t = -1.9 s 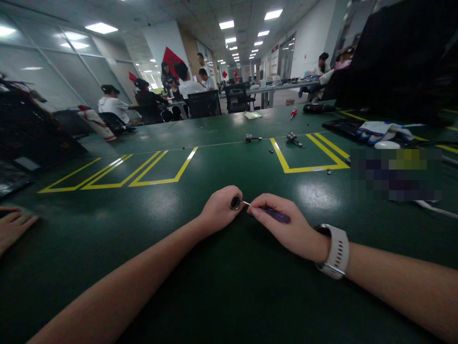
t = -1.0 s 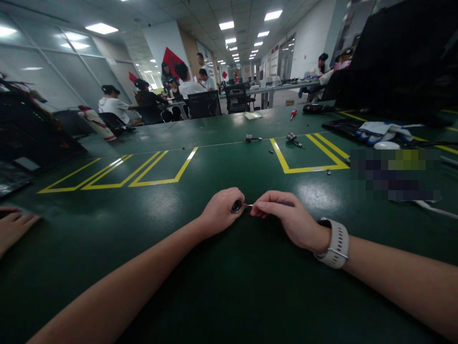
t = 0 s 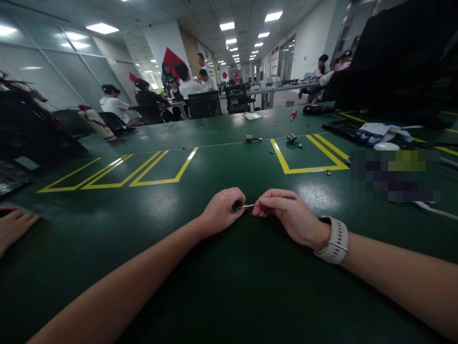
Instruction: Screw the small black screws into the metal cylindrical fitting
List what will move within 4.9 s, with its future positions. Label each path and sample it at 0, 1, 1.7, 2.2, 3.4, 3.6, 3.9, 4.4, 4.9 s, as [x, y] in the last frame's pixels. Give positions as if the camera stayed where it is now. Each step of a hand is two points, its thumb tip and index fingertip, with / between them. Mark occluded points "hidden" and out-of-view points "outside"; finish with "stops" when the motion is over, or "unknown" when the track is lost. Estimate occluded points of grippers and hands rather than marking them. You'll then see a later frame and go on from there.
metal cylindrical fitting: [237, 206] [235, 204] [227, 193] [225, 191] [233, 194] [233, 193] [235, 192] [239, 193] [239, 194]
purple-handled screwdriver: [270, 202] [278, 201] [267, 201] [260, 236] [272, 201] [272, 200] [275, 202] [279, 200] [274, 202]
small black screw: hidden hidden hidden hidden [256, 227] [256, 227] [256, 227] [250, 220] [250, 220]
left hand: [244, 207]/[242, 209] [247, 207]/[243, 207] [243, 194]/[233, 194] [243, 191]/[228, 192] [245, 200]/[241, 188] [244, 199]/[241, 185] [237, 198]/[239, 182] stops
right hand: [261, 201]/[258, 207] [265, 192]/[266, 205] [255, 202]/[249, 199] [258, 242]/[243, 238] [259, 197]/[262, 213] [258, 198]/[262, 214] [259, 200]/[260, 216] [263, 196]/[264, 212] [256, 200]/[258, 214]

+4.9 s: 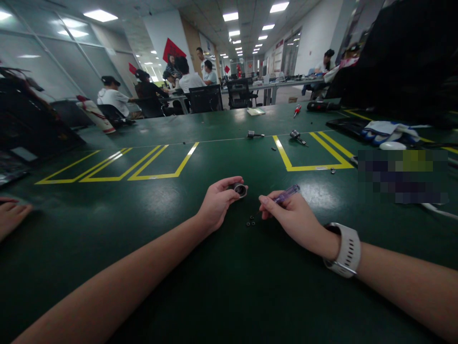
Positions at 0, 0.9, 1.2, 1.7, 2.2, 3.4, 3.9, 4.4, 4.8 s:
metal cylindrical fitting: [240, 190] [240, 190] [240, 190] [241, 192] [235, 202] [229, 213] stops
purple-handled screwdriver: [278, 200] [270, 223] [273, 219] [276, 215] [284, 195] [264, 244] [263, 245] [269, 243] [277, 227]
left hand: [240, 195]/[242, 180] [240, 195]/[242, 180] [240, 195]/[242, 180] [241, 193]/[243, 180] [238, 206]/[239, 189] [234, 214]/[237, 205] stops
right hand: [259, 197]/[261, 212] [254, 221]/[243, 218] [258, 215]/[248, 220] [258, 211]/[256, 224] [263, 190]/[265, 210] [248, 237]/[246, 242] [246, 236]/[246, 245] [253, 237]/[250, 245] [258, 225]/[257, 236]

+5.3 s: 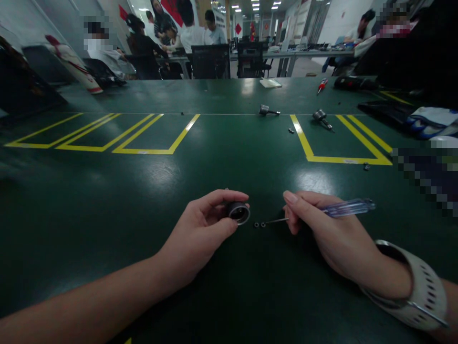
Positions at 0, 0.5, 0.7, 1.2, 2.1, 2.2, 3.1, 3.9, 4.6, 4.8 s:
metal cylindrical fitting: [239, 212] [240, 212] [240, 212] [241, 215] [240, 220] [240, 220] [235, 206] [241, 209] [245, 222] [245, 222]
purple-handled screwdriver: [322, 212] [328, 239] [341, 248] [308, 265] [301, 288] [300, 290] [319, 222] [344, 264] [311, 286] [311, 290]
left hand: [245, 222]/[249, 200] [244, 221]/[247, 198] [244, 219]/[247, 197] [247, 221]/[245, 202] [244, 217]/[253, 204] [244, 217]/[253, 204] [239, 213]/[242, 190] [244, 212]/[242, 195] [244, 223]/[249, 215] [242, 223]/[249, 216]
right hand: [283, 195]/[288, 227] [278, 213]/[292, 245] [293, 219]/[299, 251] [284, 261]/[261, 254] [277, 264]/[256, 260] [276, 265]/[255, 261] [290, 206]/[281, 234] [299, 235]/[291, 267] [275, 263]/[270, 277] [274, 264]/[268, 278]

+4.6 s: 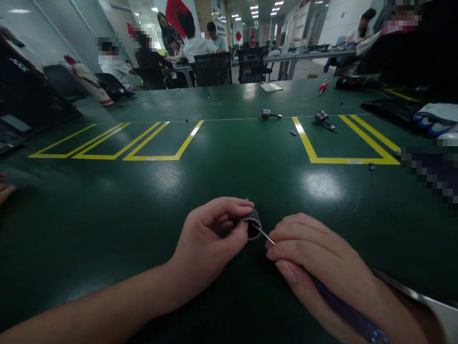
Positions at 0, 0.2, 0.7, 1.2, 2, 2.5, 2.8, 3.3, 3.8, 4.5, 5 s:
metal cylindrical fitting: [250, 224] [250, 224] [248, 222] [246, 220] [234, 210] [230, 215] [230, 218] [236, 229] [236, 231] [251, 190] [246, 188]
purple-handled screwdriver: [315, 285] [315, 288] [314, 291] [323, 288] [317, 226] [295, 247] [297, 244] [300, 230] [300, 245] [311, 183] [303, 188]
left hand: [249, 225]/[253, 217] [247, 224]/[254, 218] [245, 220]/[254, 214] [243, 219]/[251, 212] [245, 219]/[241, 203] [248, 218]/[236, 221] [247, 215]/[237, 222] [246, 223]/[241, 232] [244, 222]/[240, 230] [260, 189]/[256, 194] [257, 187]/[252, 191]
right hand: [279, 262]/[274, 276] [279, 264]/[273, 277] [277, 266]/[268, 274] [289, 270]/[271, 275] [301, 219]/[298, 238] [280, 255]/[266, 252] [281, 250]/[265, 248] [283, 228]/[270, 242] [281, 243]/[264, 251] [291, 185]/[286, 204] [293, 181]/[283, 192]

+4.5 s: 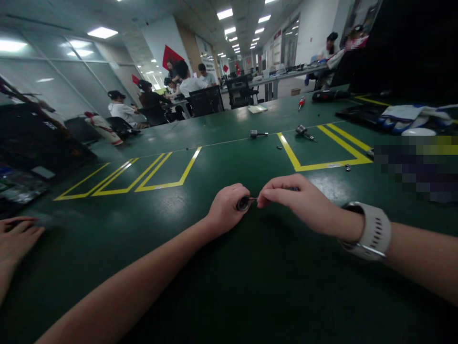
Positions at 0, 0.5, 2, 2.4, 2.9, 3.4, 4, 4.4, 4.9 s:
purple-handled screwdriver: [276, 193] [274, 197] [274, 198] [273, 200] [277, 205] [275, 198] [276, 197] [276, 201] [279, 198]
right hand: [263, 196]/[261, 210] [267, 193]/[260, 202] [265, 194]/[259, 204] [264, 198]/[257, 208] [265, 201]/[261, 214] [271, 189]/[266, 203] [269, 188]/[266, 202] [267, 195]/[264, 211] [272, 189]/[272, 204]

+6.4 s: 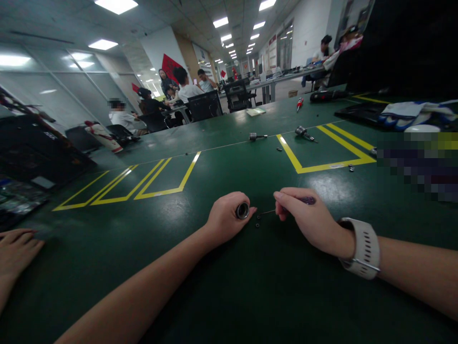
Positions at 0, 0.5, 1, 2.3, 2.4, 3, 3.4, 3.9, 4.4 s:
purple-handled screwdriver: [288, 206] [287, 202] [288, 196] [273, 206] [272, 206] [275, 205] [278, 203] [274, 204] [282, 203]
right hand: [275, 193]/[278, 215] [276, 190]/[278, 209] [280, 183]/[280, 199] [267, 200]/[267, 209] [265, 199]/[266, 209] [267, 198]/[267, 206] [272, 194]/[274, 205] [271, 194]/[271, 207] [274, 193]/[275, 209]

